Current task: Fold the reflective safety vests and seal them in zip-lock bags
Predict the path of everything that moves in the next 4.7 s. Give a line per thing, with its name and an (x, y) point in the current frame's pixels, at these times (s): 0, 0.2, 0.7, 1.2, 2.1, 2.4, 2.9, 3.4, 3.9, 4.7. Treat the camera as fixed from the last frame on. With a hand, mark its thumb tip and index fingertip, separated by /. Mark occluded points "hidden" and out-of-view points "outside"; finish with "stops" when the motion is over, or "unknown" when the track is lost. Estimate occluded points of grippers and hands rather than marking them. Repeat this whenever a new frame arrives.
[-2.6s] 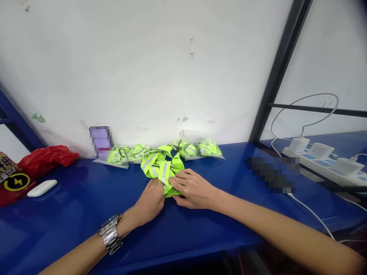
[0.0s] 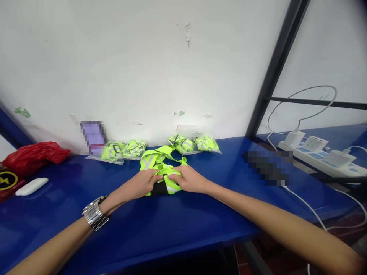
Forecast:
neon yellow reflective safety vest: (162, 170) (163, 170) (164, 168) (163, 165) (164, 171) (165, 169) (166, 165) (165, 178) (166, 175) (170, 170)
left hand: (162, 175)/(156, 183) (161, 176)/(158, 181) (164, 186)/(163, 180) (159, 184)/(164, 182) (157, 179)/(163, 175) (163, 196)/(162, 178) (161, 185)/(163, 180) (159, 177)/(151, 192) (156, 172)/(153, 175) (165, 184)/(167, 173)
right hand: (169, 177)/(175, 183) (171, 176)/(169, 167) (171, 174)/(170, 177) (169, 184)/(164, 177) (170, 177)/(171, 174) (171, 173)/(172, 169) (170, 181)/(172, 173) (169, 172)/(177, 180) (170, 173)/(174, 177) (169, 179)/(171, 176)

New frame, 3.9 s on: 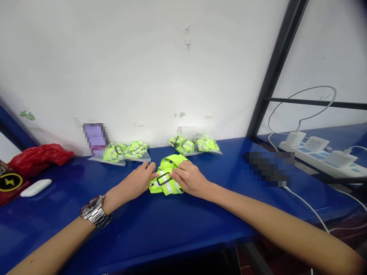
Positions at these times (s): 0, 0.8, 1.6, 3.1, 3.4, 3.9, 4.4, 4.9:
neon yellow reflective safety vest: (167, 176) (171, 171) (168, 179) (172, 169) (173, 166) (178, 164) (179, 164) (175, 170)
left hand: (157, 173)/(154, 176) (166, 185)/(168, 174) (161, 175)/(160, 172) (163, 178)/(167, 166) (169, 174)/(169, 161) (178, 171)/(172, 155) (192, 177)/(174, 153) (179, 173)/(172, 156)
right hand: (171, 174)/(175, 178) (170, 180)/(172, 177) (162, 193)/(171, 175) (177, 178)/(177, 165) (177, 170)/(181, 162) (183, 167)/(186, 155) (184, 163)/(184, 146) (186, 156)/(179, 147)

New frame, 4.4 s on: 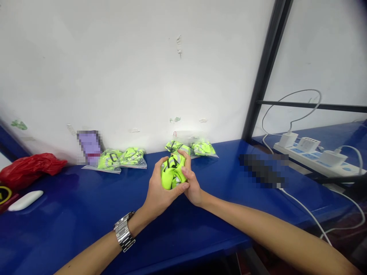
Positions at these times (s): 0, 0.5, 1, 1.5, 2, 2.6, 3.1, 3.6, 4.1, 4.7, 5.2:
neon yellow reflective safety vest: (173, 171) (170, 176) (171, 178) (174, 180) (179, 170) (177, 170) (169, 176) (168, 184) (170, 176) (168, 175) (162, 167)
left hand: (186, 183)/(168, 160) (174, 180)/(167, 162) (174, 181)/(171, 169) (178, 178)/(165, 173) (175, 179)/(173, 165) (166, 172)/(171, 173) (169, 172)/(165, 156) (175, 184)/(179, 168) (175, 174)/(174, 164) (173, 170)/(169, 158) (166, 163)/(155, 152)
right hand: (179, 170)/(178, 152) (180, 162)/(174, 153) (173, 171)/(168, 161) (173, 171)/(170, 169) (178, 160)/(177, 158) (175, 163)/(175, 162) (173, 170)/(169, 169) (171, 176)/(171, 173) (175, 165)/(179, 162) (168, 179)/(170, 171) (164, 186)/(170, 154)

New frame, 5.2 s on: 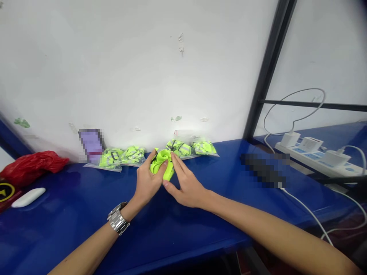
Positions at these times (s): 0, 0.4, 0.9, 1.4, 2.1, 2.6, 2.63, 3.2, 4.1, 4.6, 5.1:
neon yellow reflective safety vest: (163, 165) (169, 171) (175, 169) (172, 173) (170, 177) (171, 176) (171, 177) (174, 175) (178, 172) (177, 178) (187, 164)
clear zip-lock bag: (189, 136) (189, 136) (189, 136) (189, 136) (189, 136) (189, 136) (189, 136) (189, 136) (189, 136) (180, 134) (160, 180)
left hand: (168, 162)/(156, 150) (173, 165)/(166, 153) (170, 164)/(174, 159) (172, 164)/(168, 163) (176, 170)/(169, 158) (176, 169)/(169, 158) (176, 169)/(169, 158) (174, 164)/(173, 155) (185, 136)/(189, 129) (166, 128)/(172, 125) (161, 171)/(149, 182)
right hand: (165, 184)/(171, 152) (163, 197)/(170, 155) (174, 182)/(173, 165) (176, 177)/(176, 174) (175, 178)/(172, 169) (170, 187)/(162, 167) (170, 187)/(162, 167) (172, 176)/(171, 168) (175, 175)/(175, 169) (174, 181)/(175, 176) (183, 166)/(183, 160)

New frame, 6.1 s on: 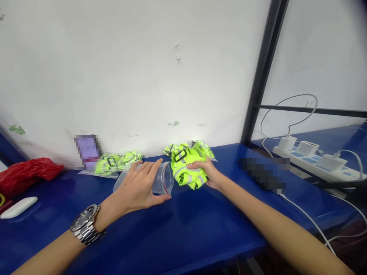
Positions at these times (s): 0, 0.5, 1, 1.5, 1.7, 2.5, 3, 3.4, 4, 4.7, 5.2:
neon yellow reflective safety vest: (189, 167) (182, 185) (182, 185) (179, 186) (178, 185) (179, 177) (187, 181) (182, 182) (183, 178) (183, 182) (183, 185)
clear zip-lock bag: (146, 179) (139, 172) (144, 168) (157, 156) (156, 154) (163, 150) (178, 148) (174, 156) (165, 154) (174, 154) (166, 164)
left hand: (169, 195)/(164, 160) (165, 189)/(166, 160) (169, 193)/(170, 162) (162, 174)/(161, 176) (162, 173)/(161, 177) (177, 188)/(179, 197) (173, 181)/(180, 172) (164, 181)/(166, 177) (164, 183)/(164, 190) (161, 177)/(161, 183) (162, 183)/(166, 182)
right hand: (187, 167)/(186, 159) (182, 189)/(174, 172) (180, 189)/(172, 173) (175, 192)/(173, 175) (174, 191)/(176, 178) (176, 189)/(173, 176) (179, 179)/(176, 171) (178, 182)/(173, 173) (178, 175)/(177, 167) (181, 178)/(175, 169) (181, 181)/(173, 179)

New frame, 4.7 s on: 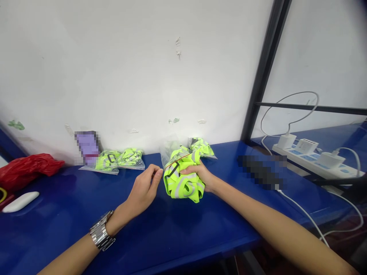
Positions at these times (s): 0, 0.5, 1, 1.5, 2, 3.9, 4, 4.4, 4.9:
neon yellow reflective safety vest: (183, 177) (183, 180) (182, 178) (180, 175) (178, 175) (174, 180) (175, 180) (178, 184) (176, 193)
clear zip-lock bag: (174, 150) (166, 160) (164, 161) (160, 162) (158, 164) (143, 173) (143, 173) (137, 175) (138, 182)
left hand: (162, 173)/(162, 178) (162, 179)/(166, 178) (161, 182)/(163, 184) (162, 185)/(164, 192) (166, 190)/(166, 197) (171, 194)/(172, 201) (171, 195)/(173, 202) (155, 188)/(170, 165) (165, 189)/(174, 174)
right hand: (181, 173)/(176, 165) (181, 176)/(174, 174) unknown

